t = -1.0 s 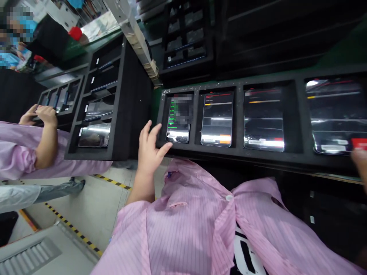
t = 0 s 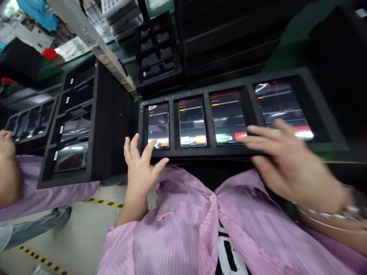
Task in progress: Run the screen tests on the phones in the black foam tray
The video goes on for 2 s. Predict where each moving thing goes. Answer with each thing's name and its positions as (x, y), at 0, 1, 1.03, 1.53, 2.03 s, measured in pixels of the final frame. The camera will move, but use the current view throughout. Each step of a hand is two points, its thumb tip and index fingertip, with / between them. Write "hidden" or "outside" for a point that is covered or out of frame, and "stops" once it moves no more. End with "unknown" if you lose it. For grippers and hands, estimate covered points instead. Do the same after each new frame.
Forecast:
left hand: (169, 159)/(159, 142) (196, 152)/(186, 132) (196, 150)/(186, 130) (194, 140)/(182, 120) (175, 141)/(164, 124)

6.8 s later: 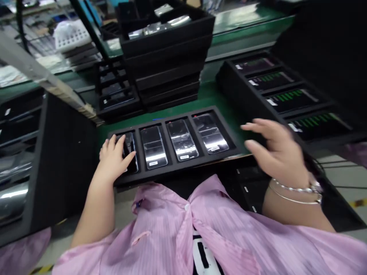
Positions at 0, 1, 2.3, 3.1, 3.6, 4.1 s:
left hand: (134, 150)/(124, 136) (162, 141)/(164, 127) (156, 167)/(150, 154) (156, 160)/(145, 147) (144, 160)/(128, 144) (133, 164)/(121, 154)

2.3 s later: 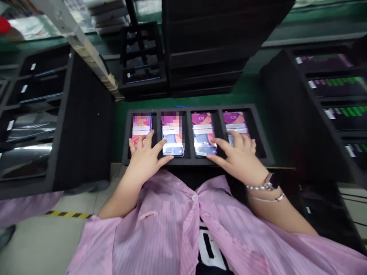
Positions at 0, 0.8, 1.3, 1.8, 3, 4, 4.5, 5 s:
blue pen: (183, 106) (183, 106) (183, 106) (183, 106) (183, 106) (183, 106) (183, 106) (176, 109)
left hand: (170, 154)/(166, 140) (173, 148)/(163, 132) (161, 145)/(147, 125) (147, 146)/(136, 134) (180, 157)/(176, 141) (148, 154)/(146, 145) (147, 150)/(141, 138) (145, 154)/(137, 141)
right hand: (207, 153)/(212, 138) (200, 152)/(204, 134) (215, 148)/(222, 130) (228, 147)/(241, 128) (207, 160)/(217, 137) (232, 159)/(243, 136) (248, 125)/(246, 113) (178, 112)/(178, 106)

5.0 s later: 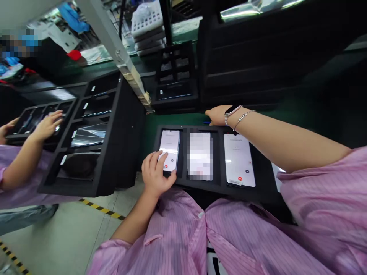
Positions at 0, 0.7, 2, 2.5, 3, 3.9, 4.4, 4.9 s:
blue pen: (207, 122) (276, 185) outside (297, 187) (278, 184) (248, 178) (195, 165) (212, 164)
blue pen cap: hidden (222, 187) (155, 150) (156, 152) (160, 154) (166, 158) (165, 158) (164, 163)
left hand: (173, 168)/(167, 155) (217, 201)/(213, 174) (165, 155)/(166, 153) (163, 157)/(166, 153) (164, 160)/(167, 155) (164, 164)/(169, 160) (160, 166)/(166, 162) (161, 172)/(166, 166)
right hand: (210, 126)/(209, 120) (282, 192)/(290, 186) (337, 186)/(358, 196) (264, 174)/(278, 186) unknown

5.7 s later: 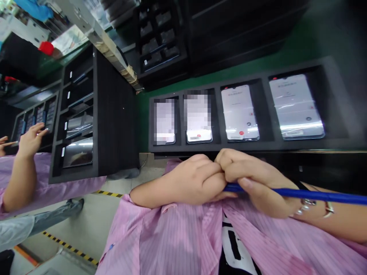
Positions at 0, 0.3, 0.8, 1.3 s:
blue pen: (298, 194) (239, 41) (193, 78) (193, 78)
blue pen cap: (229, 187) (198, 71) (181, 80) (181, 80)
left hand: (242, 197)/(217, 183) (215, 76)/(200, 74) (193, 98)/(194, 89) (188, 86)/(184, 103)
right hand: (238, 177)/(226, 181) (274, 150)/(261, 122) (288, 96)/(284, 88) (236, 91)/(240, 90)

